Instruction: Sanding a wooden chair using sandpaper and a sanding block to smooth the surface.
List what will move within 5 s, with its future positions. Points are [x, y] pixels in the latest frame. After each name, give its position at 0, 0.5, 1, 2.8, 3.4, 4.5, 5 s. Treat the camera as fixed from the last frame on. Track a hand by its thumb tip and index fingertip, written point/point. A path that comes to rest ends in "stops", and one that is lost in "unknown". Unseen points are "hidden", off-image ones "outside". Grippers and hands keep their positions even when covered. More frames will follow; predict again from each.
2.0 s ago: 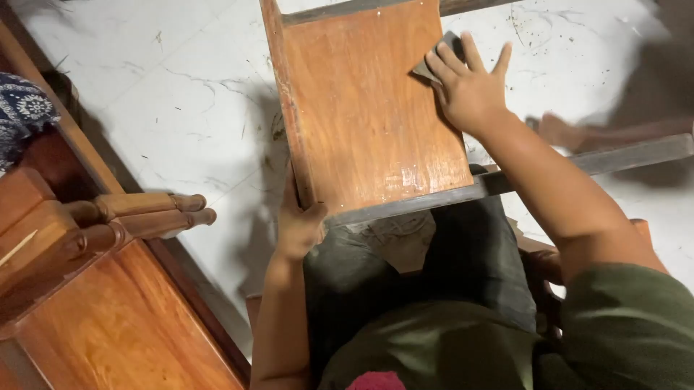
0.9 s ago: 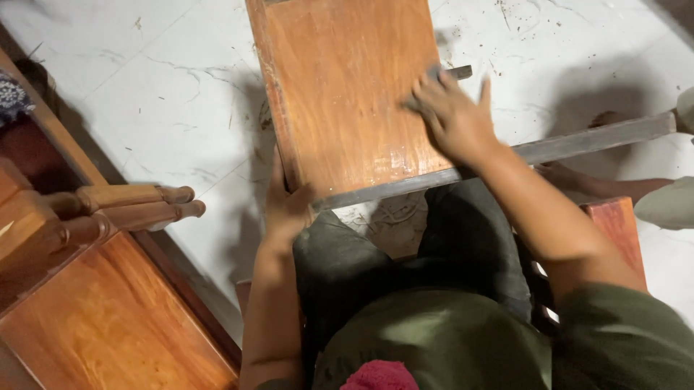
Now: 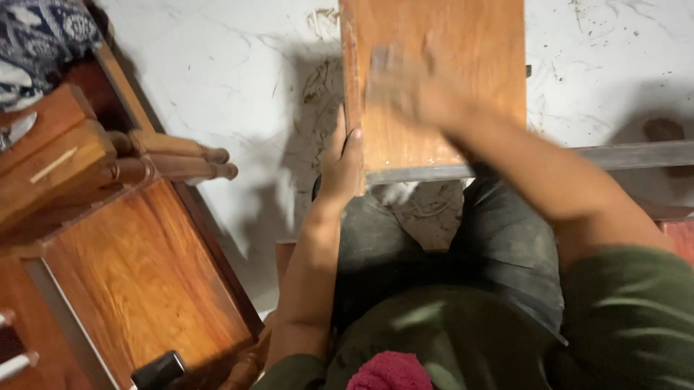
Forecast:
folded gray sandpaper: [383, 71] [459, 138] [558, 161] [407, 140] [477, 94] [482, 50] [465, 37]
left hand: [355, 132]/[340, 105] [354, 129]/[333, 97] [351, 150]/[338, 120] [466, 137]/[440, 111] [516, 107]/[517, 80] [517, 60]/[513, 24] [516, 50]/[497, 14]
right hand: [391, 100]/[371, 80] [465, 168]/[443, 147] [552, 191]/[556, 157] [547, 188]/[545, 155] [552, 185]/[538, 156] [552, 183]/[544, 155] [548, 184]/[537, 151]

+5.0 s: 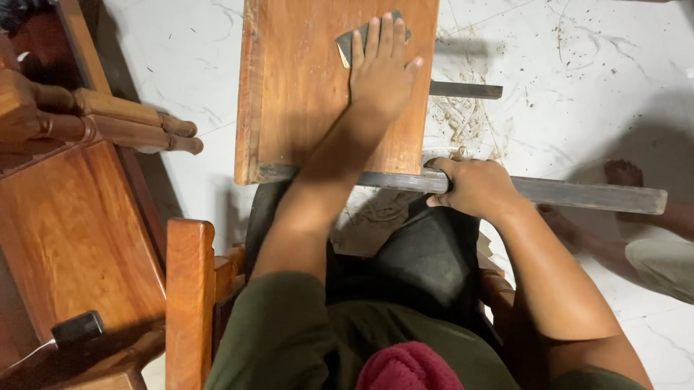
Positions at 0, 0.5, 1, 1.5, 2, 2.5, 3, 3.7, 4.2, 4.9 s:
wooden chair with orange panel and dark legs: [345, 74] [346, 70] [339, 69] [323, 76] [306, 66] [308, 78] [324, 87] [325, 79] [328, 68] [329, 73]
folded gray sandpaper: [369, 40] [379, 84] [370, 126] [325, 86] [267, 149] [271, 80] [275, 168] [453, 190] [449, 185] [360, 182]
left hand: [417, 62]/[401, 22] [408, 119]/[410, 89] [398, 153]/[399, 121] [237, 140]/[223, 111] [238, 138]/[231, 107] [246, 139]/[234, 109] [245, 139]/[226, 103] [241, 141]/[223, 105] [242, 137]/[226, 101] [247, 140]/[229, 102]
right hand: [429, 201]/[430, 167] [439, 196]/[433, 170] [415, 196]/[426, 144] [306, 133]/[311, 91] [271, 175]/[254, 151] [266, 109]/[257, 75] [260, 192]/[259, 163] [447, 196]/[432, 177] [435, 186]/[433, 174] [360, 194]/[346, 177]

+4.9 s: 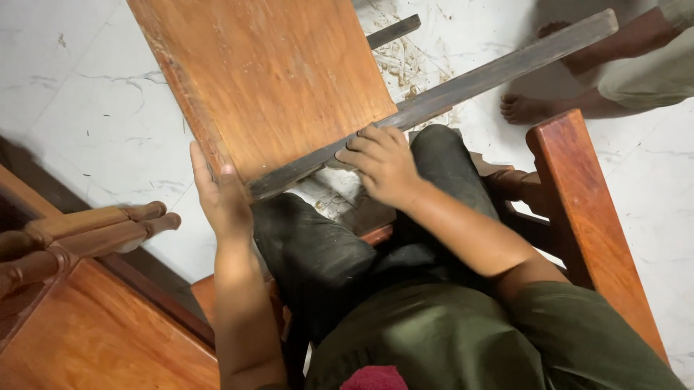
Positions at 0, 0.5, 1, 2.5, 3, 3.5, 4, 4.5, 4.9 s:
wooden chair with orange panel and dark legs: [271, 63] [281, 74] [278, 82] [283, 74] [279, 85] [267, 73] [253, 71] [264, 65] [265, 72]
folded gray sandpaper: [356, 149] [275, 176] [385, 127] [478, 107] [341, 115] [193, 76] [204, 53] [347, 140] [267, 33]
left hand: [230, 167]/[193, 143] [226, 168]/[188, 144] [224, 171]/[187, 146] [225, 169]/[192, 145] [221, 167]/[193, 146] [209, 172]/[196, 149] [202, 172]/[193, 148] [230, 169]/[192, 149] [238, 173]/[195, 146]
right hand: [363, 159]/[340, 152] [306, 167]/[292, 158] [388, 132]/[376, 113] [459, 110]/[498, 106] [344, 137]/[321, 128] [214, 86]/[198, 86] [237, 63]/[219, 72] [347, 147]/[327, 130] [279, 44]/[276, 39]

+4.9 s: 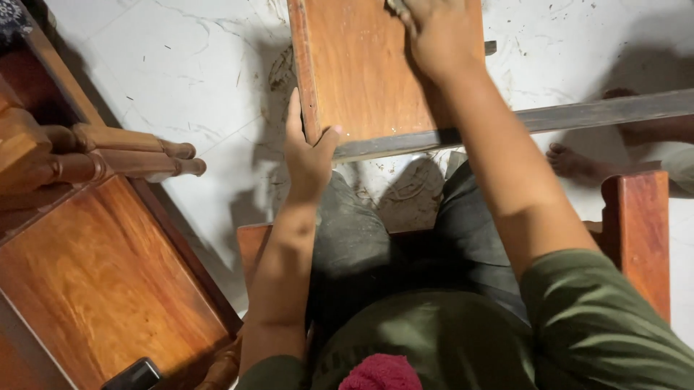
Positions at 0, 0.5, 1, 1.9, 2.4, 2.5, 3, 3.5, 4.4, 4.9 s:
wooden chair with orange panel and dark legs: [396, 41] [404, 41] [401, 31] [392, 27] [392, 36] [391, 35] [391, 31] [387, 31] [391, 20] [404, 26]
folded gray sandpaper: [399, 7] [428, 107] [434, 143] [386, 57] [334, 27] [347, 78] [353, 113] [308, 13] [366, 114] outside
left hand: [333, 131]/[297, 93] [326, 131]/[313, 97] [324, 130]/[308, 92] [317, 126]/[295, 91] [318, 120]/[294, 88] [318, 121]/[294, 88] [317, 119]/[294, 86] [326, 147]/[295, 91] [337, 144]/[314, 98] [419, 34]/outside
right hand: [405, 21]/[404, 15] [443, 112]/[419, 102] [436, 150]/[420, 133] [385, 62]/[372, 51] [328, 47]/[320, 43] [346, 96]/[322, 85] [360, 120]/[345, 134] [311, 20]/[295, 33] [378, 145]/[362, 113] [509, 141]/[501, 113]

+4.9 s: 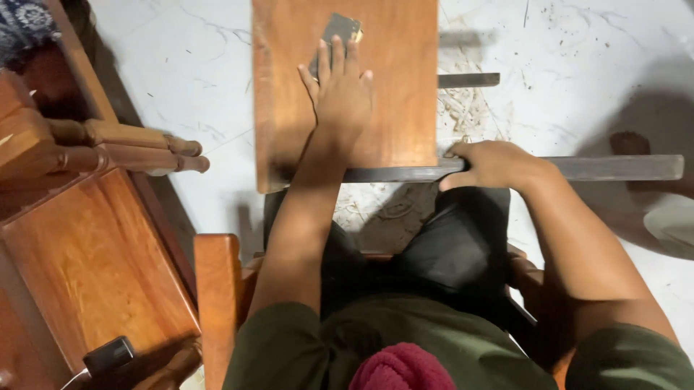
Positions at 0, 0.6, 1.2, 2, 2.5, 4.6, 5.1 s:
wooden chair with orange panel and dark legs: [356, 70] [366, 66] [361, 72] [358, 73] [359, 74] [359, 73] [362, 92]
folded gray sandpaper: [337, 41] [419, 122] [401, 101] [417, 140] [399, 128] [374, 134] [325, 134]
left hand: [369, 79]/[355, 44] [427, 124]/[429, 85] [395, 125]/[404, 115] [432, 143]/[435, 109] [416, 152]/[418, 117] [377, 151]/[382, 125] [345, 154]/[342, 134]
right hand: [440, 188]/[449, 158] [449, 193]/[453, 151] [444, 196]/[453, 156] [441, 194]/[450, 155] [444, 196]/[450, 159] [445, 203]/[450, 167] [453, 205]/[451, 173]

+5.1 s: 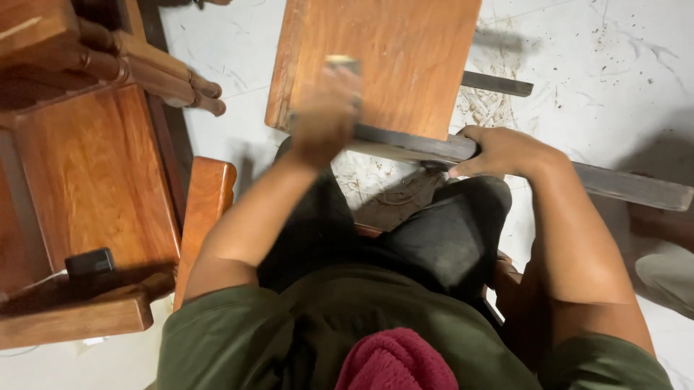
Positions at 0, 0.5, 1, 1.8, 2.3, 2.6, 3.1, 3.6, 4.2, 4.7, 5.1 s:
wooden chair with orange panel and dark legs: [388, 41] [380, 39] [379, 41] [372, 25] [333, 3] outside [309, 5] [301, 22] [307, 42] [281, 47] [292, 46]
folded gray sandpaper: [342, 78] [311, 108] [311, 97] [303, 73] [265, 27] [238, 10] [232, 14] [272, 50] [361, 112] [383, 100] [358, 175]
left hand: [357, 103]/[359, 83] [352, 154]/[323, 103] [370, 148]/[330, 90] [344, 135]/[323, 77] [303, 97]/[284, 28] [266, 85]/[260, 12] [238, 60]/[253, 7] [269, 90]/[281, 43] [352, 137]/[367, 111] [320, 116]/[332, 66] [322, 79]/[318, 52]
right hand: [451, 175]/[457, 148] [448, 174]/[456, 147] [449, 176]/[458, 145] [424, 169]/[438, 154] [369, 140]/[388, 126] [333, 135]/[353, 121] [368, 174]/[389, 137] [405, 221]/[425, 193] [372, 240]/[398, 221] [384, 113]/[376, 105] [348, 173]/[350, 167]

